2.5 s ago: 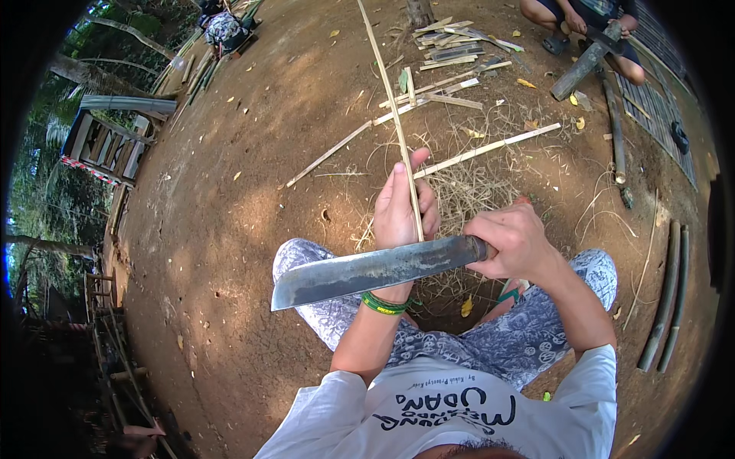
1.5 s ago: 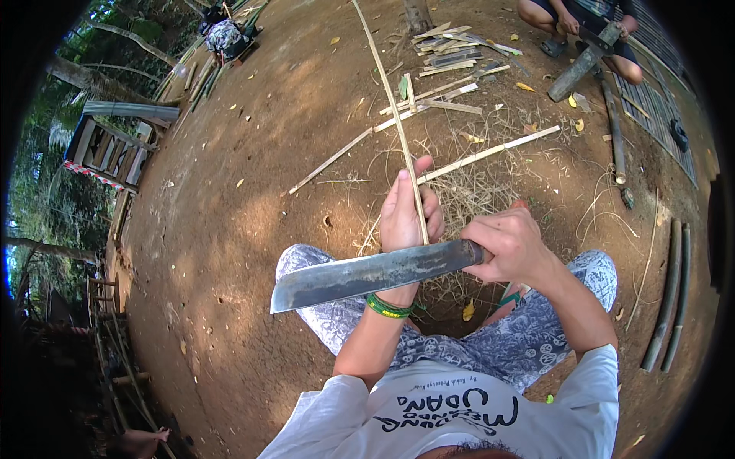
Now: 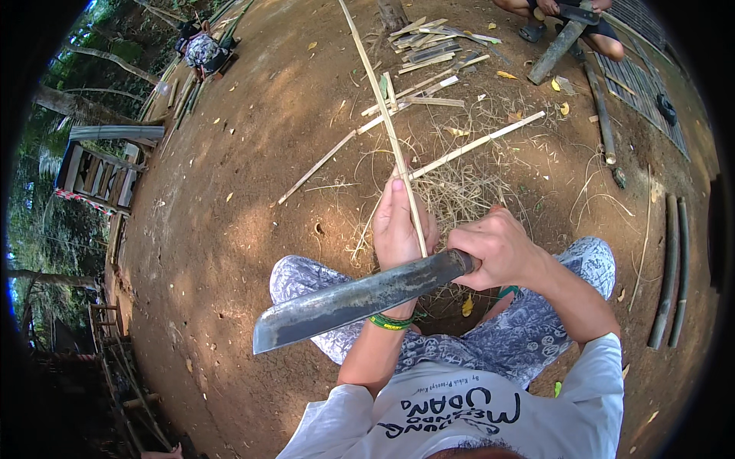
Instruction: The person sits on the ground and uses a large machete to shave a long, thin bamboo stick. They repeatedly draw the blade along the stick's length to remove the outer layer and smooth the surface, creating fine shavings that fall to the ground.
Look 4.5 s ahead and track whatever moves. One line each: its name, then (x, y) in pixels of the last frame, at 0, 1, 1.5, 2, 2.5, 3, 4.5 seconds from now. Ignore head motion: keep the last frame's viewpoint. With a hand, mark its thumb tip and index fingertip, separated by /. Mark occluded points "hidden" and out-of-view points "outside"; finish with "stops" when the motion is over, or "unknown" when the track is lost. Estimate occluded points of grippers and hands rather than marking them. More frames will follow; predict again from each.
large machete with wooden handle: (385, 289) (388, 293) (388, 279) (388, 234) (393, 216) (394, 253) (400, 223)
long thin bamboo strip: (387, 120) (394, 112) (408, 113) (412, 112) (414, 119) (414, 128) (420, 135)
left hand: (392, 181)/(412, 162) (403, 196)/(416, 172) (409, 205)/(421, 182) (415, 215)/(425, 192) (414, 237)/(430, 217) (411, 249)/(427, 229) (408, 295)/(424, 270)
right hand: (452, 273)/(468, 256) (456, 262)/(471, 246) (461, 251)/(472, 242) (465, 227)/(476, 218) (468, 219)/(481, 209) (468, 226)/(479, 216) (466, 215)/(479, 209)

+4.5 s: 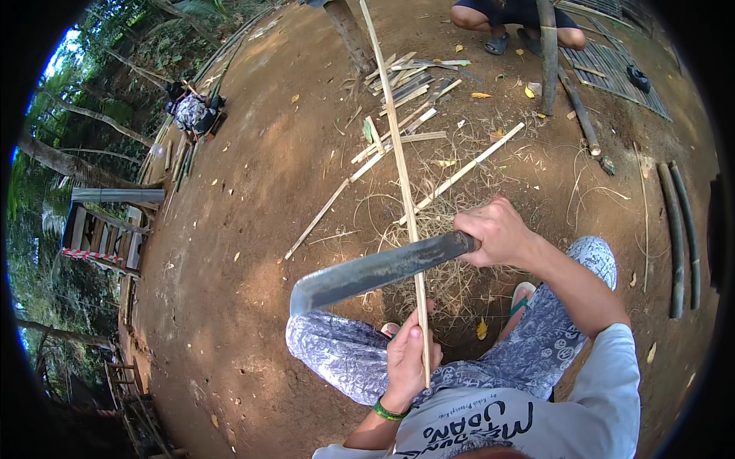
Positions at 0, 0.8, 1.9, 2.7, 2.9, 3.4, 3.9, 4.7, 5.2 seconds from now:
large machete with wooden handle: (399, 263) (416, 160) (400, 191) (391, 307) (392, 302) (395, 235) (391, 276) (403, 243) (404, 206)
long thin bamboo strip: (403, 178) (428, 178) (401, 164) (389, 174) (389, 178) (405, 194) (398, 192) (410, 199) (417, 189)
left hand: (416, 328)/(428, 303) (415, 369)/(432, 345) (395, 301)/(424, 272) (403, 286)/(414, 255) (405, 296)/(417, 265) (413, 336)/(432, 303) (410, 339)/(431, 309) (412, 366)/(435, 336) (412, 385)/(438, 355)
right hand: (459, 245)/(469, 236) (479, 181)/(490, 180) (457, 225)/(469, 217) (454, 276)/(462, 265) (458, 273)/(465, 261) (466, 237)/(476, 230) (458, 260)/(468, 247) (468, 233)/(474, 224) (469, 213)/(478, 208)

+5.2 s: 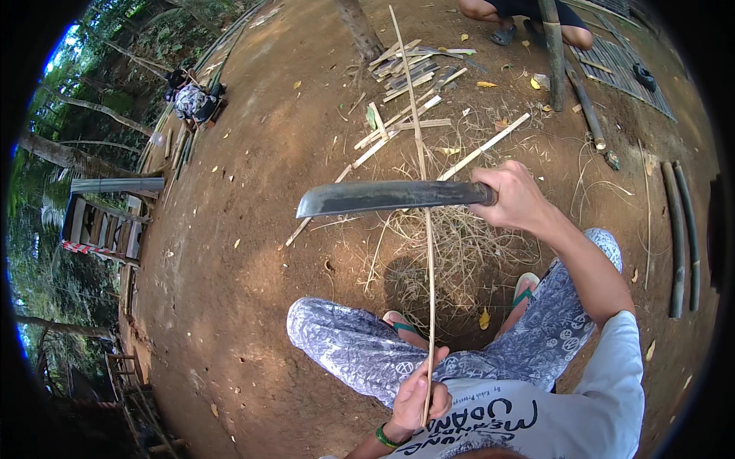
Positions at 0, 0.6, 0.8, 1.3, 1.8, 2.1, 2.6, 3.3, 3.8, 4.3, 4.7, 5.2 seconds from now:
large machete with wooden handle: (410, 194) (410, 208) (412, 216) (431, 135) (435, 147) (415, 288) (423, 228) (435, 178) (431, 170) (432, 223) (440, 216) (424, 182)
long thin bamboo strip: (424, 178) (423, 187) (423, 189) (435, 196) (435, 188) (415, 173) (429, 178) (447, 184) (451, 184) (440, 175) (446, 178) (444, 166)
left hand: (416, 378)/(441, 348) (410, 386)/(438, 359) (405, 385)/(434, 359) (408, 395)/(433, 374) (420, 383)/(428, 354) (432, 347)/(422, 318) (437, 364)/(431, 336) (444, 378)/(439, 346) (444, 378)/(439, 349) (442, 374)/(439, 347) stops
right hand: (476, 203)/(486, 198) (476, 202)/(485, 200) (476, 208)/(485, 203) (490, 172)/(496, 169) (496, 176)/(504, 171) (477, 260)/(482, 247) (484, 221)/(494, 210) (502, 179)/(510, 173) (497, 174)/(509, 167) (492, 204)/(500, 193) (498, 191)/(507, 183) (486, 187)/(480, 166)

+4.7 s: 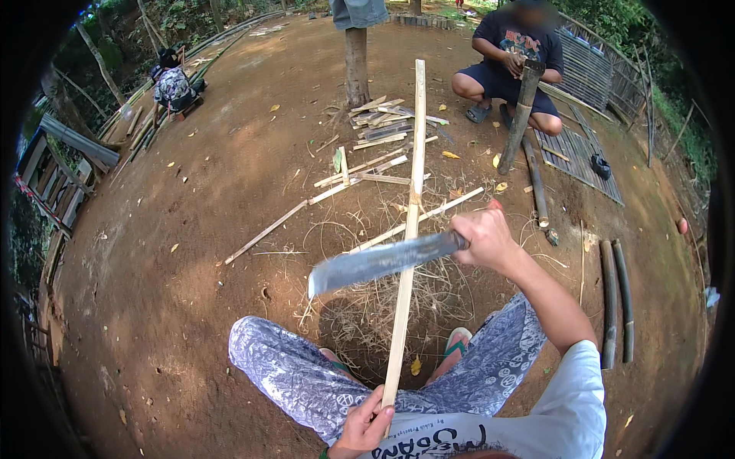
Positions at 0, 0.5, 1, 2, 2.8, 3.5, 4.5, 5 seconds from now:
large machete with wooden handle: (400, 256) (393, 223) (381, 269) (407, 188) (427, 137) (435, 126) (434, 138) (527, 88)
long thin bamboo strip: (411, 224) (410, 214) (406, 214) (407, 228) (410, 259) (363, 263) (400, 277) (405, 274)
left hand: (388, 403)/(388, 380) (388, 399)/(386, 378) (395, 379)/(407, 365) (393, 396)/(407, 399) (374, 422)/(380, 428) (348, 420)/(353, 433) (364, 422)/(363, 440) (359, 419)/(359, 435)
right hand: (455, 242)/(465, 236) (446, 237)/(445, 218) (439, 265)/(445, 251) (457, 201)/(466, 197) (471, 160)/(479, 154) (473, 171)/(483, 170) (473, 179)/(480, 176) (505, 114)/(487, 125)

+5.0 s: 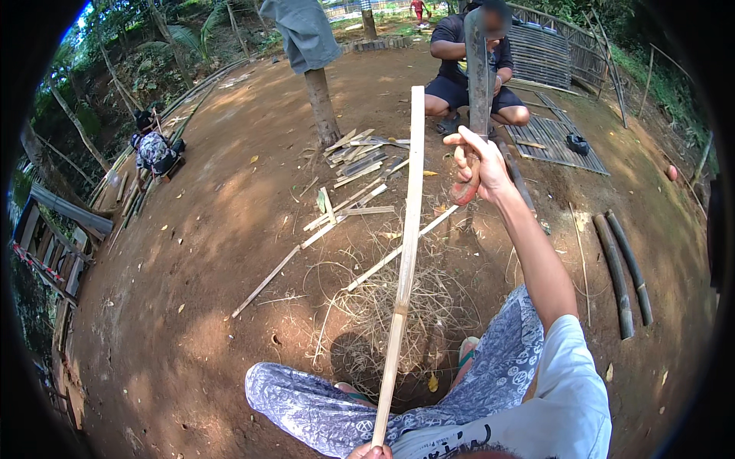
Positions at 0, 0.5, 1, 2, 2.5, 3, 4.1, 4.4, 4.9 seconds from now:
large machete with wooden handle: (478, 98) (474, 114) (369, 215) (464, 135) (379, 282) (395, 257) (397, 262) (443, 171) (461, 160)
long thin bamboo strip: (402, 301) (407, 305) (379, 306) (379, 346) (377, 333) (384, 332) (386, 358) (383, 365) (397, 361)
left hand: (382, 443)/(384, 458) (370, 430)/(374, 438) (369, 375)/(381, 370) (361, 412)/(373, 423) (362, 372)/(373, 396) (369, 393)/(376, 414) (371, 417)/(378, 433) (372, 429)/(377, 436) (383, 411)/(381, 423)
right hand: (463, 129)/(448, 144) (438, 172)/(441, 176) (424, 254)/(434, 254) (475, 189)/(486, 196) (433, 279)/(442, 272) (447, 255)/(451, 251) (449, 263)/(458, 260) (473, 220)/(477, 222) (450, 224)/(454, 232)

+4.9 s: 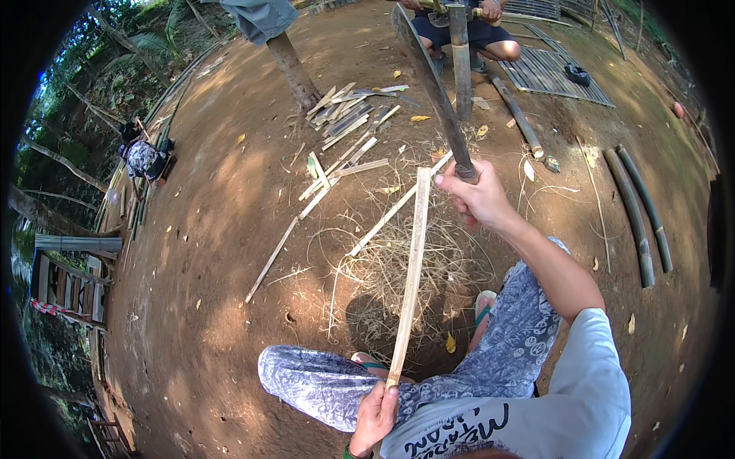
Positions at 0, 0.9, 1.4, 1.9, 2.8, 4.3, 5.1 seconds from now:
large machete with wooden handle: (440, 101) (477, 76) (421, 108) (372, 148) (340, 196) (331, 219) (337, 207)
long thin bamboo strip: (403, 333) (411, 344) (378, 304) (365, 242) (370, 229) (314, 248) (295, 231)
left hand: (393, 388)/(393, 399) (389, 395)/(389, 409) (367, 354)/(377, 336) (366, 262)/(363, 241) (377, 242)/(378, 262) (296, 233)/(294, 221) (329, 230)/(316, 221)
right hand: (438, 178)/(444, 186) (466, 149)/(476, 160) (437, 183)/(439, 187) (404, 227)/(403, 225) (392, 262)/(396, 251) (385, 282)/(386, 268) (388, 269)/(390, 256)

